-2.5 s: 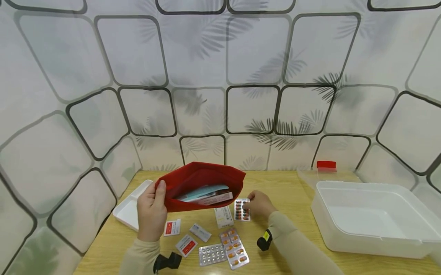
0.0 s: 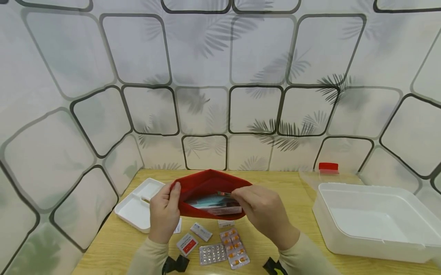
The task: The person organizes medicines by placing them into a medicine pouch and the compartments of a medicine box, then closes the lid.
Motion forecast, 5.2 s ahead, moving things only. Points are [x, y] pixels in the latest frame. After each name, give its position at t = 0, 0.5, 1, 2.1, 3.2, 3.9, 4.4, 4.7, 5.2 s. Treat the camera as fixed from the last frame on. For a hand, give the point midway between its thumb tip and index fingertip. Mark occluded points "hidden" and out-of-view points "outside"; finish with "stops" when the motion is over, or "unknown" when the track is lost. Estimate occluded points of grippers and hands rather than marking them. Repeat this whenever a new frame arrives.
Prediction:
red zippered fabric pouch: [210, 194] [212, 195] [214, 197] [195, 186] stops
blister pack of red and dark capsules: [226, 196] hidden hidden [201, 189] stops
white and blue medicine carton: [226, 223] [226, 223] [226, 223] [226, 223] [226, 223] [224, 215] [227, 213] [241, 208] [241, 208]
left hand: [183, 184] [188, 187] [190, 188] [160, 179] stops
right hand: [232, 196] [215, 205] [212, 205] [279, 192] [236, 201] [228, 208] [229, 204] [241, 201] [239, 204]

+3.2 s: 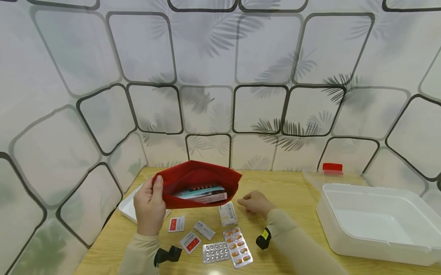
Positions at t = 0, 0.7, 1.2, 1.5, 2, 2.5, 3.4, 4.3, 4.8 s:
red zippered fabric pouch: [198, 184] [198, 184] [198, 184] [197, 184] [198, 184] [198, 184] [203, 186] [212, 193] [209, 197]
blister pack of red and dark capsules: [203, 187] [204, 187] [203, 187] [203, 186] [203, 187] [203, 187] [207, 189] [218, 197] hidden
white and blue medicine carton: [227, 213] [229, 214] [232, 213] [245, 208] [246, 207] [244, 206] [253, 191] [266, 181] [238, 201]
left hand: [165, 177] [165, 176] [164, 176] [163, 177] [164, 177] [164, 176] [170, 178] [183, 181] [188, 184]
right hand: [240, 201] [231, 207] [233, 204] [245, 200] [243, 204] [244, 199] [258, 184] [263, 169] [225, 189]

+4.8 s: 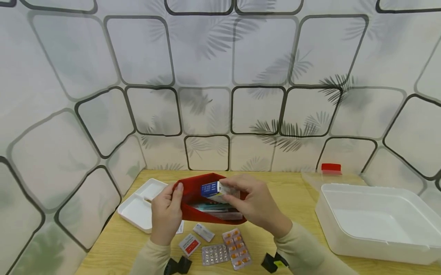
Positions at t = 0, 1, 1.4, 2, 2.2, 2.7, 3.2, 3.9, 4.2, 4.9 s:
red zippered fabric pouch: [207, 197] [212, 196] [209, 195] [228, 201] [232, 201] [239, 197] [236, 195] [236, 194] [236, 193] [245, 191]
white and blue medicine carton: [220, 192] [215, 202] [212, 197] [230, 199] [233, 197] [243, 191] [239, 189] [240, 190] [239, 189] [249, 190]
left hand: [185, 184] [185, 185] [176, 180] [191, 184] [194, 184] [201, 190] [194, 187] [192, 188] [195, 189] [213, 196]
right hand: [222, 189] [210, 204] [254, 186] [268, 184] [274, 180] [280, 176] [281, 181] [282, 183] [276, 182] [214, 202]

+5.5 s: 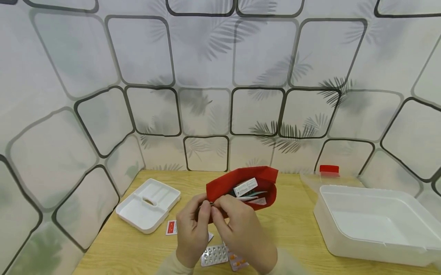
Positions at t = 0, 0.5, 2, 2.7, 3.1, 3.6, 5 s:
red zippered fabric pouch: [243, 190] [240, 196] [235, 196] [228, 194] [230, 196] [235, 203] [241, 209]
white and blue medicine carton: [245, 187] [244, 193] [244, 191] [237, 188] [238, 192] [242, 199] [249, 205]
left hand: [211, 199] [208, 203] [197, 201] [188, 196] [185, 192] [191, 196] [194, 200]
right hand: [213, 210] [215, 215] [229, 208] [242, 199] [279, 179] [270, 195] [283, 195]

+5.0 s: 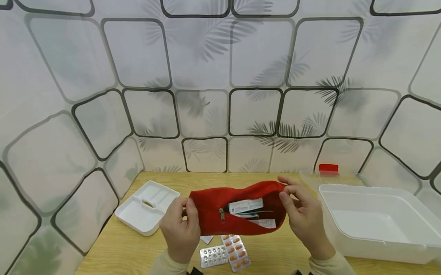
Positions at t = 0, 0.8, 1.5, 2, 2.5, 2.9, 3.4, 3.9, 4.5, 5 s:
red zippered fabric pouch: [238, 210] [245, 218] [250, 223] [247, 221] [247, 226] [239, 215] [235, 218] [230, 209] [228, 205] [223, 209]
white and blue medicine carton: [246, 205] [250, 212] [254, 219] [255, 217] [246, 220] [244, 211] [242, 211] hidden hidden hidden
left hand: [192, 201] [193, 198] [200, 199] [200, 201] [198, 198] [186, 197] [188, 195] [195, 198] [202, 201] [208, 203]
right hand: [280, 195] [295, 197] [300, 210] [296, 209] [304, 226] [294, 209] [286, 211] [269, 212] [228, 217] [227, 213]

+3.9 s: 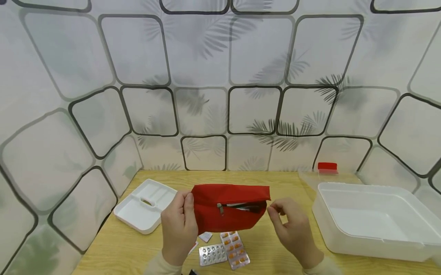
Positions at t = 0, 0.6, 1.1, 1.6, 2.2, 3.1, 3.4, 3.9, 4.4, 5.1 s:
red zippered fabric pouch: [229, 207] [227, 202] [223, 207] [225, 208] [222, 214] [223, 211] [222, 208] [222, 204] [225, 205] [220, 209]
left hand: [194, 196] [201, 199] [207, 201] [207, 201] [198, 196] [188, 193] [184, 192] [176, 190] [175, 190] [169, 189]
right hand: [268, 210] [227, 215] [226, 211] [228, 213] [239, 213] [258, 210] [264, 208] [276, 200] [279, 198] [264, 198]

